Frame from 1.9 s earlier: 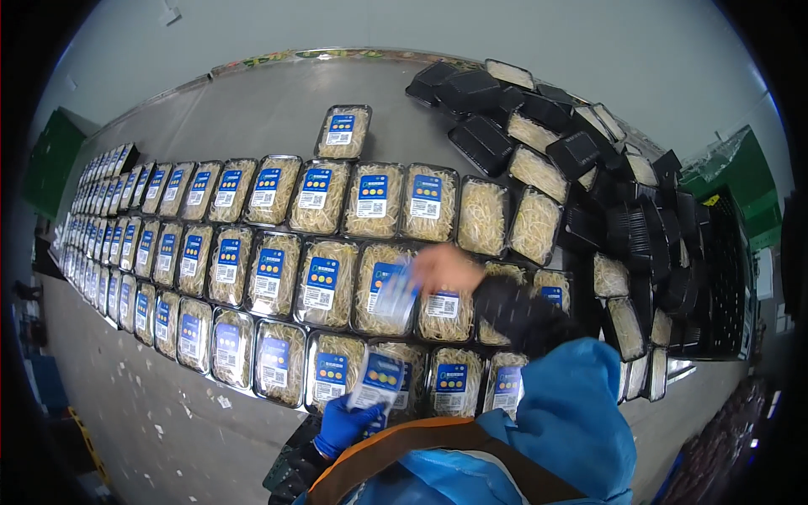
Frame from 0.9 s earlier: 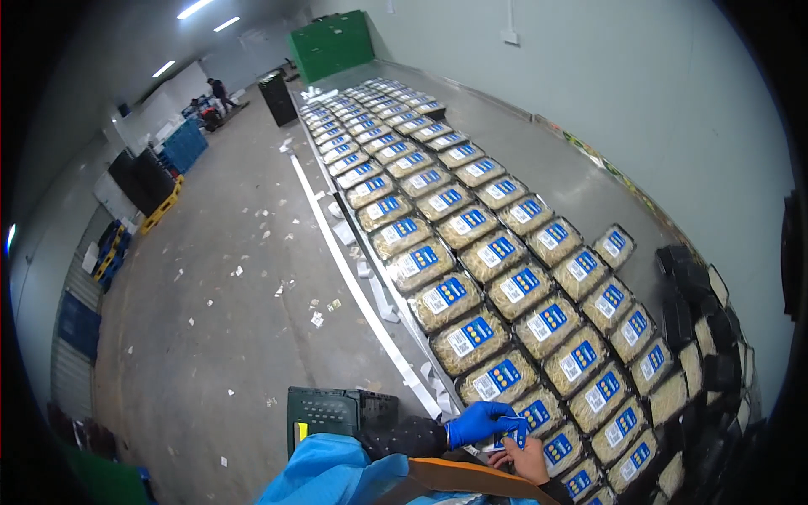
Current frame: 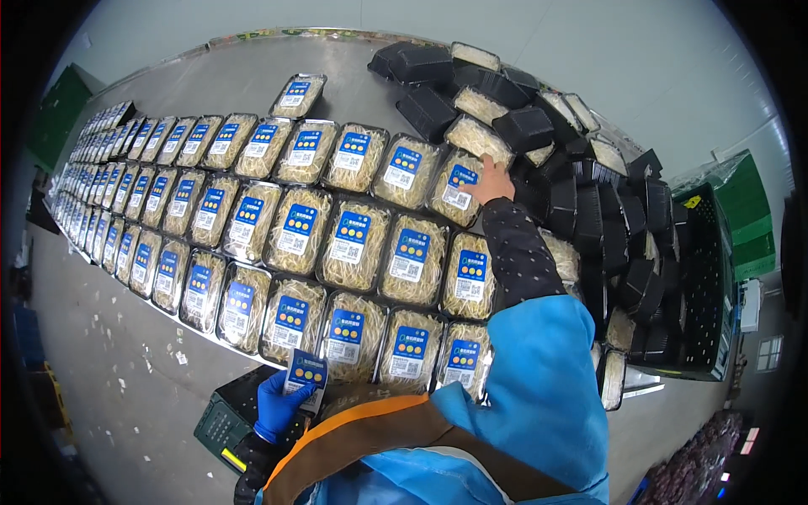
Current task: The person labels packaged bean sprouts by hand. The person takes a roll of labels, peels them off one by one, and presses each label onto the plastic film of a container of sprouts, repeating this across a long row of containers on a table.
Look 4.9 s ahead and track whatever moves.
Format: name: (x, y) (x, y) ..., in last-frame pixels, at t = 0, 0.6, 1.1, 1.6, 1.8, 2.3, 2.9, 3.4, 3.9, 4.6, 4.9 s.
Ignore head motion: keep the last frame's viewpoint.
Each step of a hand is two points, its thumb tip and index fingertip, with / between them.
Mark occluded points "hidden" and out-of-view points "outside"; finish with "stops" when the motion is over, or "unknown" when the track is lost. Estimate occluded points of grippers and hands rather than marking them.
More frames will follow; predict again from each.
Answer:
strip of blue labels: (304, 377) (339, 383) (321, 381) (323, 390) (331, 394) (361, 422) (407, 450) (454, 448) (491, 441) (497, 458) (507, 447)
bean sprout tray: (559, 259) (559, 259) (559, 259) (558, 307) (525, 291) stops
blue and white label: hidden (356, 366) (574, 305) (553, 300) (521, 288) stops
blue and white label: hidden hidden hidden hidden hidden hidden hidden hidden (499, 436) (552, 368) (552, 368)
left hand: (312, 388)/(310, 378) (335, 390)/(333, 383) (313, 391)/(316, 383) (316, 397)/(318, 392) (326, 400)/(326, 397) (364, 421)/(364, 407) (405, 467)/(405, 458) (452, 457)/(448, 449) (489, 448)/(477, 444) (499, 451)/(495, 446) (508, 443)/(508, 440)
right hand: (462, 189)/(478, 165) (394, 358)/(392, 349) (569, 311)/(575, 287) (572, 293)/(567, 302) (540, 276)/(540, 287) (501, 335)/(513, 321) (527, 360)/(529, 348) (495, 423)/(496, 404) (518, 424)/(513, 418) (519, 439)/(511, 422) (520, 453)/(514, 447)

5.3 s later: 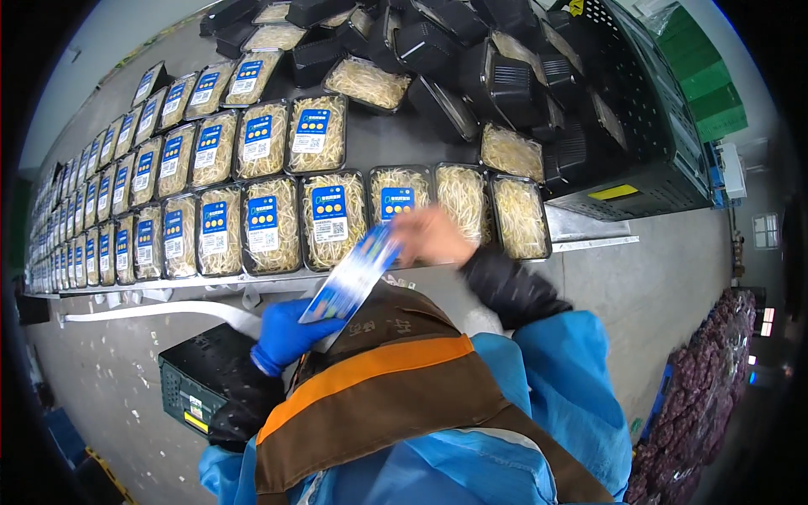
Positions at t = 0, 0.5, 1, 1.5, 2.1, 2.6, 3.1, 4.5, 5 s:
strip of blue labels: (323, 316) (342, 312) (344, 309) (334, 264) (199, 347) (125, 314) (81, 301) (52, 328) (40, 330)
blue and white label: (366, 261) (461, 204) (470, 204) hidden hidden hidden hidden hidden hidden
blue and white label: hidden hidden (513, 199) (463, 212) hidden hidden hidden hidden hidden
left hand: (332, 324)/(323, 315) (344, 314)/(344, 295) (350, 325)/(345, 319) (317, 316)/(313, 311) (164, 364)/(164, 353) (101, 328)/(100, 319) (55, 307)/(55, 302) unknown
right hand: (397, 242)/(394, 237) (441, 231)/(444, 192) (509, 201)/(508, 187) (398, 242)/(378, 212) (174, 359)/(177, 357) (104, 319)/(104, 317) (84, 269)/(85, 267) (54, 321)/(55, 318) (42, 324)/(42, 322)

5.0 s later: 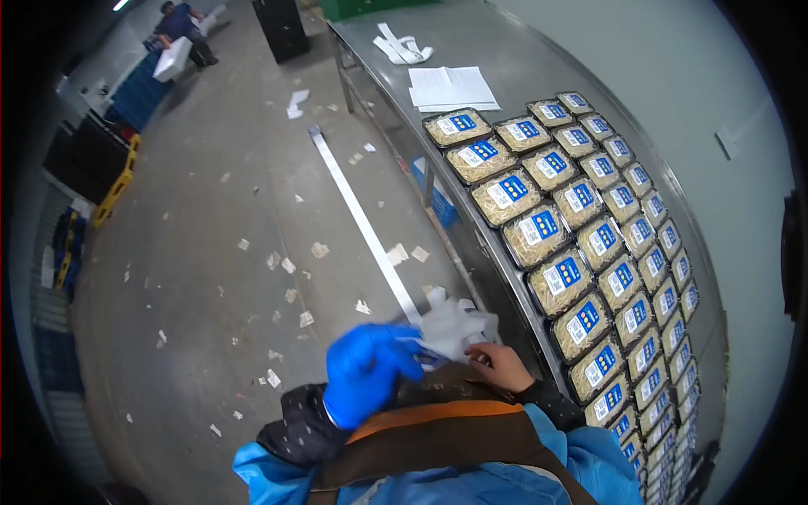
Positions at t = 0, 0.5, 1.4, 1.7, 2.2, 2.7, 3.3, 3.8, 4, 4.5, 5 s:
strip of blue labels: (438, 338) (325, 232) (306, 63) stops
narrow strip of green stickers: (401, 48) (401, 48) (399, 28) (409, 25) (415, 25) (417, 25) (423, 16) (429, 17) (433, 17) (432, 8) (432, 8)
sheet of green stickers: (452, 88) (452, 88) (452, 88) (452, 88) (452, 88) (452, 88) (452, 88) (452, 88) (452, 88) (452, 88) (468, 105)
left hand: (399, 356)/(409, 340) (284, 207)/(276, 188) (370, 25)/(382, 25) (422, 57)/(428, 68) (431, 55)/(435, 60) (429, 59)/(436, 66) (431, 70)/(436, 71) (432, 72)/(437, 73) (429, 49)/(433, 44) (449, 91)/(453, 92) (454, 127)/(458, 115)
right hand: (474, 365)/(472, 352) (426, 179)/(426, 178) (421, 57)/(422, 53) (432, 61)/(440, 57) (433, 71)/(435, 74) (450, 81)/(452, 79) (437, 61)/(444, 57) (458, 77)/(463, 73) (480, 127)/(480, 133) (474, 149)/(478, 153) (467, 129)/(480, 130)

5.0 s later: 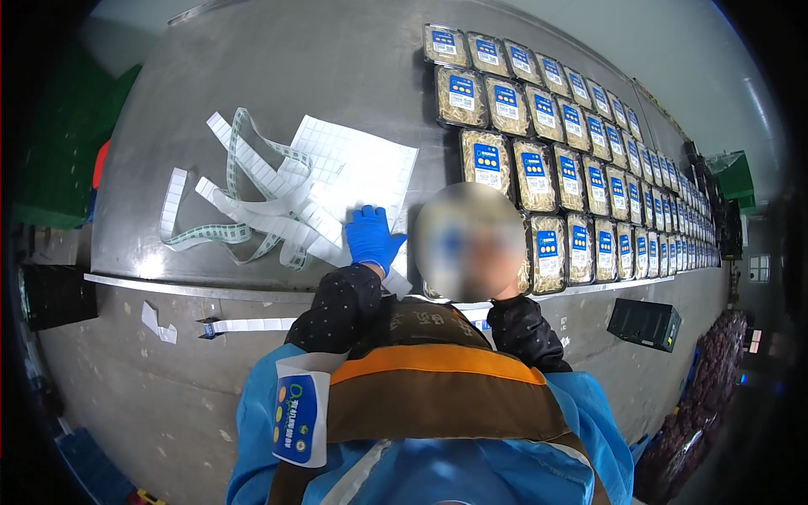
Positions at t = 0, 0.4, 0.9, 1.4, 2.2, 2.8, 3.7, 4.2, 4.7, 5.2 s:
bean sprout tray: (451, 235) (451, 235) (451, 235) (451, 235) (451, 235) (451, 235) (451, 235) (451, 235) (449, 254) (392, 209)
sheet of green stickers: (351, 181) (373, 138) (340, 173) (323, 189) (404, 220) (391, 224) (330, 219) (334, 215) (328, 210) (328, 210)
small green sticker: hidden hidden hidden hidden hidden hidden (472, 233) (446, 219) (442, 229) (365, 187)
left hand: (394, 232)/(377, 215) (365, 177)/(374, 171) (317, 201)/(329, 187) (279, 219)/(285, 210) (416, 224)/(384, 137) (414, 226)/(421, 206) (270, 165)/(232, 146) (373, 201)/(368, 174) (431, 263)/(406, 256) (363, 233)/(372, 224)
right hand: (466, 252)/(471, 234) (455, 245)/(458, 224) (440, 234)/(430, 224) (393, 242)/(390, 227) (496, 243)/(474, 225) (444, 231)/(449, 200) (477, 228)/(476, 227) (444, 223)/(448, 221) (474, 256)/(474, 238) (473, 233)/(477, 228)

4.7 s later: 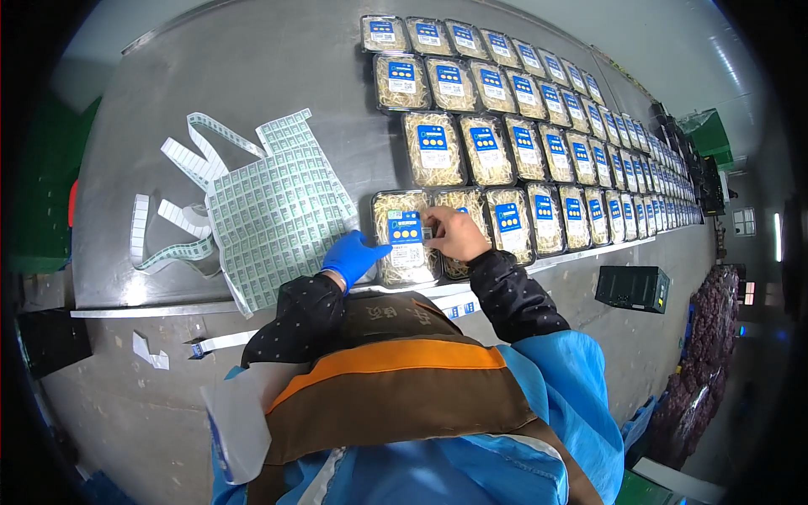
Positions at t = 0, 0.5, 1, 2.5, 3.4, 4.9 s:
strip of blue labels: (237, 423) (237, 423) (237, 423) hidden (651, 341) (674, 365)
bean sprout tray: (405, 239) (333, 202) (115, 412) hidden hidden hidden
small green sticker: (395, 215) (306, 184) (100, 413) hidden hidden hidden
left hand: (387, 250)/(364, 247) (309, 229)/(318, 219) (138, 417)/(128, 398) (217, 225)/(217, 201) (558, 304)/(554, 294) (643, 360)/(646, 354)
right hand: (432, 238)/(429, 219) (423, 214)/(427, 208) (330, 232)/(327, 228) (263, 418)/(225, 389) (620, 332)/(616, 313) (638, 359)/(648, 348)

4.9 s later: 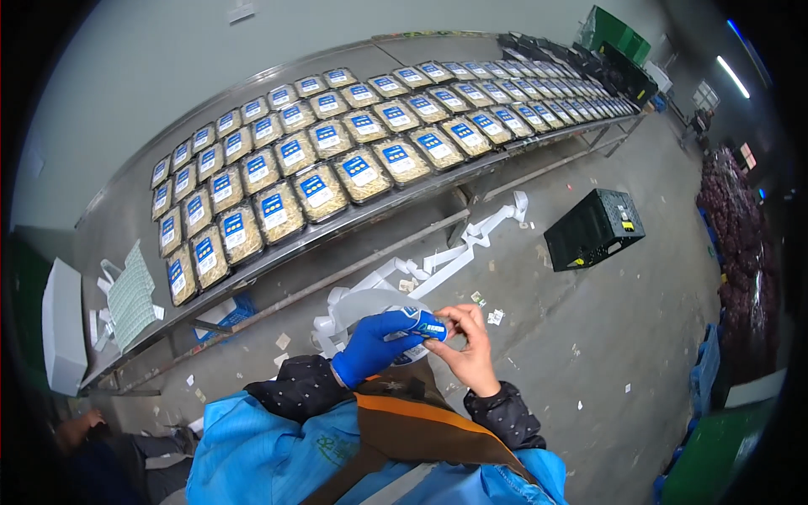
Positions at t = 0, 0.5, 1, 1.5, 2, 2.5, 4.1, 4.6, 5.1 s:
strip of blue labels: (413, 328) (480, 219) (533, 169) (559, 156) (535, 171) (556, 168) (621, 129) (621, 119) (618, 132)
left hand: (420, 340)/(428, 326) (476, 216)/(466, 184) (528, 157)/(529, 158) (551, 153)/(552, 152) (519, 178)/(521, 183) (549, 171)/(545, 174) (621, 126)/(618, 128) (622, 117)/(620, 119) (618, 129)/(616, 130)
right hand: (432, 342)/(441, 315) (491, 216)/(492, 206) (550, 154)/(549, 143) (566, 148)/(562, 143) (556, 170)/(545, 163) (586, 170)/(580, 166) (635, 147)/(634, 146) (637, 108)/(638, 103) (630, 100)/(630, 94)

